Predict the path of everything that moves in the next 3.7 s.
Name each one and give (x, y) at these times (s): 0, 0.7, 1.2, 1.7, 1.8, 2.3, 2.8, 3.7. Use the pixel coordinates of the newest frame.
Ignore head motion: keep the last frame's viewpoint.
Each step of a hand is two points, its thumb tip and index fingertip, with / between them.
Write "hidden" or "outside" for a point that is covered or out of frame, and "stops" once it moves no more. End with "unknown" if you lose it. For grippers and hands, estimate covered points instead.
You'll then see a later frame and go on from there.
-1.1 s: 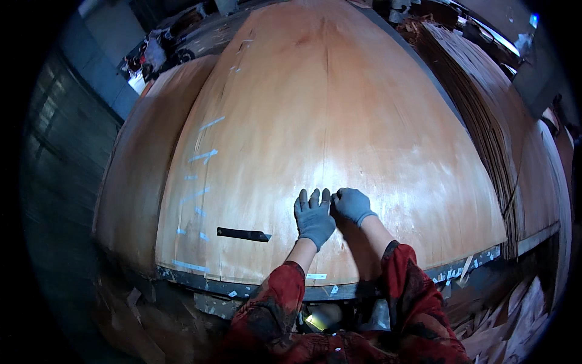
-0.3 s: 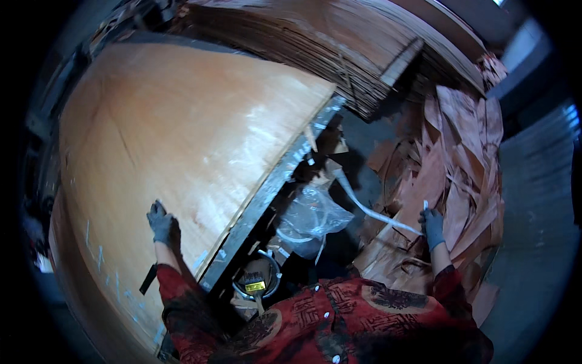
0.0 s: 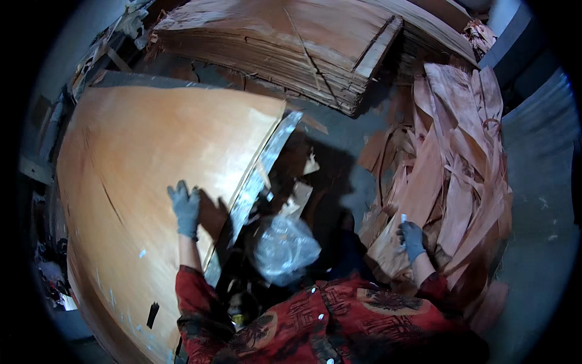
long white tape strip: (404, 220) (358, 130) (329, 111) (351, 91) (378, 84) (311, 23) (245, 18) (124, 74)
left hand: (192, 191)/(181, 184) (241, 159)/(222, 151) (245, 175)/(220, 172) (253, 192)/(223, 186) (255, 192)/(224, 187) (232, 154)/(206, 152) (196, 124)/(179, 132) (144, 120)/(129, 128)
right hand: (404, 222)/(400, 225) (361, 129)/(358, 136) (326, 103)/(324, 107) (380, 76)/(378, 77) (397, 64)/(395, 63) (300, 14)/(298, 16) (236, 12)/(236, 14) (118, 77)/(119, 79)

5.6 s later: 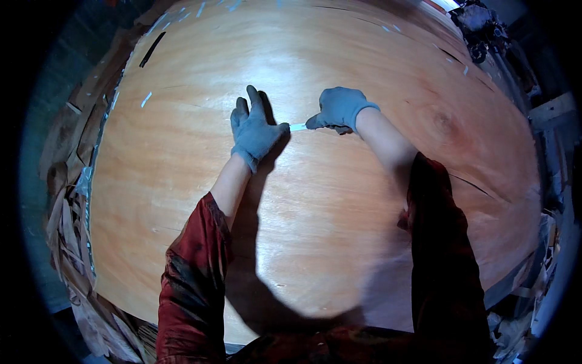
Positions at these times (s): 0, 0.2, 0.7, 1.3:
long white tape strip: (299, 126) (307, 126) (328, 125) (235, 114)
left hand: (286, 122)/(249, 83) (312, 97)/(298, 64) (303, 97)/(287, 73) (228, 110)/(215, 91)
right hand: (317, 125)/(336, 125) (318, 123)/(335, 125) (340, 126)/(341, 135) (238, 113)/(256, 113)

